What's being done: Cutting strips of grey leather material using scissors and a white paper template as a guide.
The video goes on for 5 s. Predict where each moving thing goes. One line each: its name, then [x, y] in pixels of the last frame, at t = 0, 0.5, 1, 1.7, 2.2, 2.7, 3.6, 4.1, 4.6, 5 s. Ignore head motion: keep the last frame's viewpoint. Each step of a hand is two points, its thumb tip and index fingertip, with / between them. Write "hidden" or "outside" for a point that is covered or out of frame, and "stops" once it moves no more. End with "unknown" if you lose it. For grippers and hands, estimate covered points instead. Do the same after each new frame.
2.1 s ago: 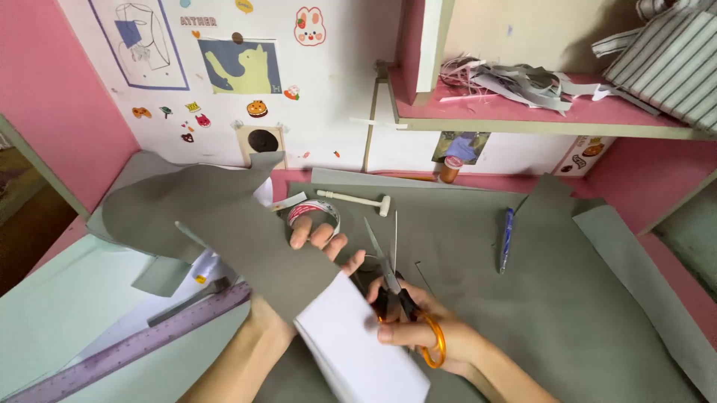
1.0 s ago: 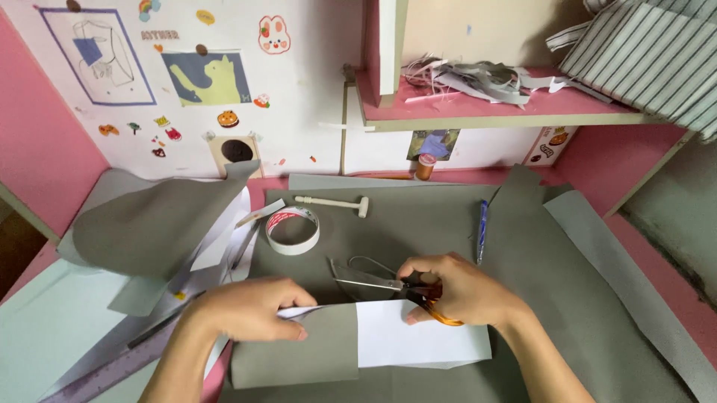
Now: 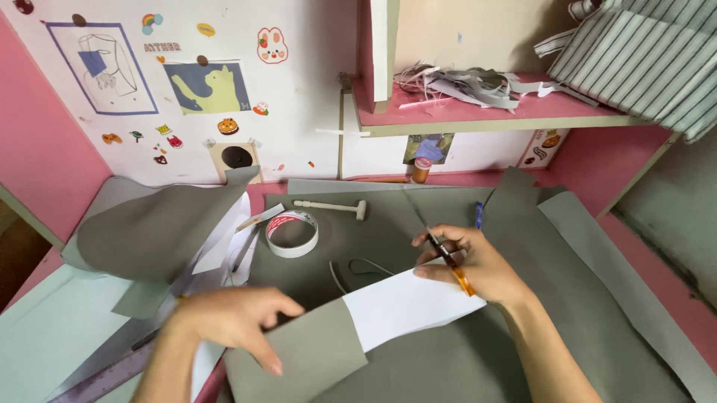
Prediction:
orange-handled scissors: [437, 246] [499, 217] [397, 265] [413, 259] [407, 266] [376, 293] [364, 296] stops
grey leather strip with white paper template: [354, 325] [307, 221] [322, 223] [309, 243] [265, 219] [223, 192] [224, 194] [244, 202] [271, 213] [266, 207]
left hand: [277, 375]/[304, 348] [331, 278]/[331, 259] [308, 246]/[285, 208] [356, 284]/[346, 266] [338, 270]/[328, 259] [307, 258]/[299, 238] [305, 262]/[299, 246] [316, 271]/[314, 255] [332, 291]/[330, 248] [330, 289]/[327, 268]
right hand: [416, 272]/[415, 251] [492, 207]/[471, 202] [369, 287]/[367, 269] [380, 279]/[384, 256] [372, 282]/[379, 256] [362, 320]/[354, 301] [344, 323]/[362, 326] [344, 321]/[366, 326] [368, 326]/[344, 326] [353, 316]/[351, 325]

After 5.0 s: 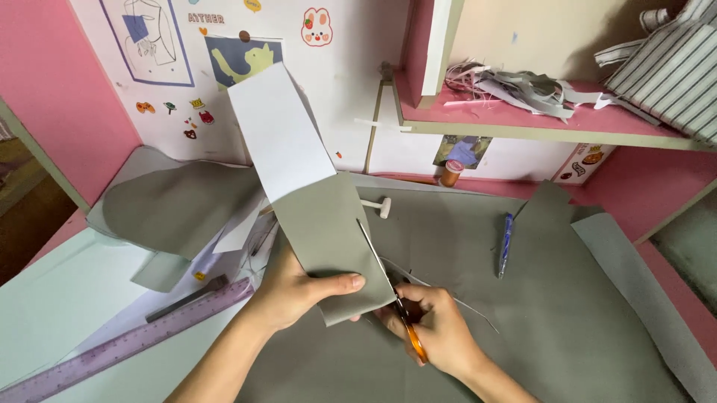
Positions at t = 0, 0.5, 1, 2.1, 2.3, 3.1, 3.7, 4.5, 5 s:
orange-handled scissors: [395, 294] [400, 299] [398, 296] [396, 289] [400, 290] [398, 285] [401, 286] [421, 265] [424, 264]
grey leather strip with white paper template: [307, 190] [315, 199] [316, 199] [319, 217] [321, 221] [335, 230] [347, 238] [356, 243] [345, 236]
left hand: [365, 284]/[362, 261] [368, 291]/[370, 271] [368, 293]/[369, 273] [339, 234]/[329, 225] [344, 236]/[336, 231] [356, 250]/[343, 232] [366, 262]/[351, 227] [370, 261]/[361, 227] [356, 248]/[343, 213]
right hand: [380, 314]/[378, 323] [372, 315]/[362, 324] [376, 313]/[364, 325] [407, 324]/[394, 325] [408, 329]/[373, 317] [403, 321]/[380, 311] [377, 304]/[368, 300] [391, 295]/[400, 289] [401, 277]/[389, 275]

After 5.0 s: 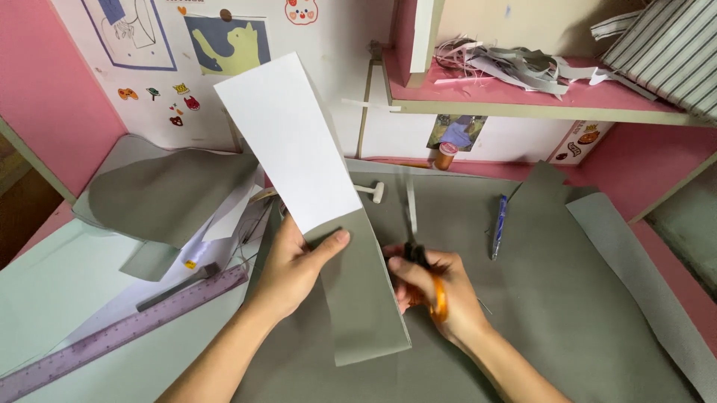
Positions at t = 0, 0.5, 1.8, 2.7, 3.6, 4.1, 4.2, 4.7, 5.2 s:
orange-handled scissors: [414, 249] [392, 274] [388, 280] [390, 272] [392, 271] [391, 268] stops
grey leather strip with white paper template: [333, 222] [329, 220] [322, 219] [332, 223] [338, 228] [338, 228] [339, 228] [346, 234] [346, 234]
left hand: [343, 234]/[331, 198] [337, 230]/[323, 195] [332, 226]/[309, 185] [343, 232]/[321, 192] [350, 238]/[332, 194] [350, 237]/[330, 194] [348, 237]/[331, 194] [355, 244]/[341, 201] [357, 245]/[342, 198]
right hand: [391, 262]/[379, 261] [381, 291]/[377, 309] [399, 316]/[368, 301] [391, 307]/[380, 296] [381, 299]/[378, 295] [390, 296]/[379, 292] [374, 298]/[370, 290] [385, 297]/[377, 288] [380, 295]/[374, 288]

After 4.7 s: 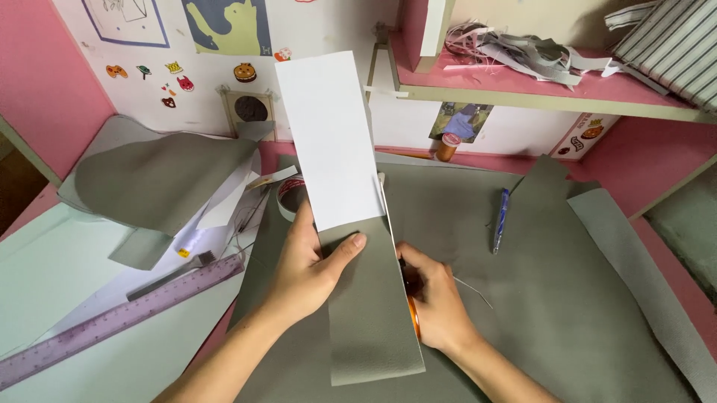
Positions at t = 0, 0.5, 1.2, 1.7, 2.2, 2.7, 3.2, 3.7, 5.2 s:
orange-handled scissors: [399, 260] [399, 258] [400, 258] [399, 261] [405, 260] [411, 251] [400, 260] [408, 254] [401, 257]
grey leather strip with white paper template: [351, 224] [351, 224] [352, 224] [350, 223] [363, 233] [352, 222] [345, 227] [336, 224] [361, 249]
left hand: [361, 235]/[346, 190] [363, 236]/[347, 187] [364, 233]/[346, 182] [360, 233]/[344, 181] [373, 244]/[359, 196] [362, 234]/[338, 182] [344, 222]/[322, 175] [331, 216]/[290, 155] [361, 241]/[337, 180]
right hand: [389, 290]/[382, 280] [384, 288]/[379, 280] [384, 288]/[370, 271] [387, 289]/[378, 280] [390, 280]/[380, 269] [392, 263]/[398, 274] [372, 290]/[372, 284] [396, 278]/[378, 255] [380, 282]/[375, 270]

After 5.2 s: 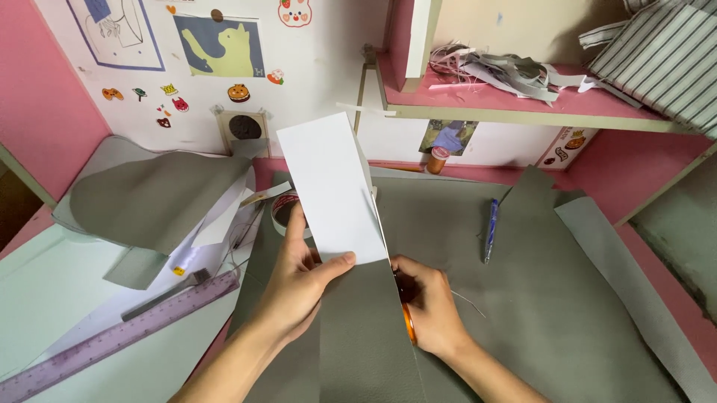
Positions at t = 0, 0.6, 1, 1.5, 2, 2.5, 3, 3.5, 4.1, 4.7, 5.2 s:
orange-handled scissors: [393, 270] [393, 270] [395, 266] [393, 264] [398, 258] [400, 260] [405, 255] [405, 256] [406, 259] [412, 252] [414, 253]
grey leather strip with white paper template: [354, 263] [353, 262] [358, 269] [356, 268] [365, 282] [368, 282] [370, 295] [371, 296] [374, 296] [379, 304] [381, 303]
left hand: [353, 255]/[329, 196] [354, 256]/[327, 196] [359, 265]/[332, 197] [356, 264]/[323, 193] [366, 277]/[346, 207] [369, 276]/[344, 204] [373, 289]/[360, 212] [374, 290]/[362, 213] [376, 290]/[363, 215] [378, 297]/[371, 220] [379, 296]/[374, 221]
right hand: [373, 295]/[368, 283] [375, 290]/[372, 291] [380, 289]/[374, 282] [381, 284]/[377, 285] [379, 284]/[379, 272] [380, 281]/[381, 272] [386, 281]/[386, 269] [385, 278]/[384, 265] [385, 277]/[383, 264] [391, 269]/[386, 255] [398, 269]/[388, 251]

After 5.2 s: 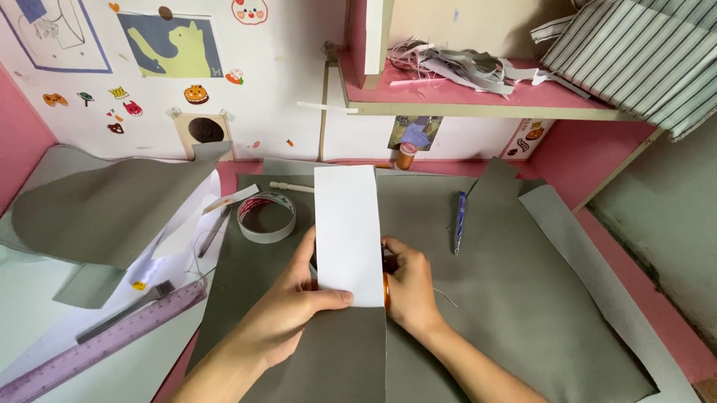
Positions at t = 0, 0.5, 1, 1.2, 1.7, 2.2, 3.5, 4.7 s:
orange-handled scissors: [384, 252] [385, 249] [389, 246] [390, 246] [397, 234] [383, 242] [426, 226] [372, 273]
grey leather strip with white paper template: [352, 306] [349, 305] [354, 313] [355, 314] [345, 299] [334, 278] [364, 291] [321, 267]
left hand: [349, 299]/[342, 222] [351, 298]/[338, 214] [352, 305]/[350, 227] [354, 305]/[350, 227] [344, 290]/[322, 209] [336, 268]/[306, 201] [343, 292]/[385, 300] [310, 249]/[288, 213]
right hand: [370, 269]/[359, 252] [362, 266]/[353, 254] [377, 265]/[370, 256] [375, 265]/[366, 250] [375, 233]/[388, 267] [359, 281]/[363, 276] [394, 253]/[398, 233] [360, 294]/[343, 286]

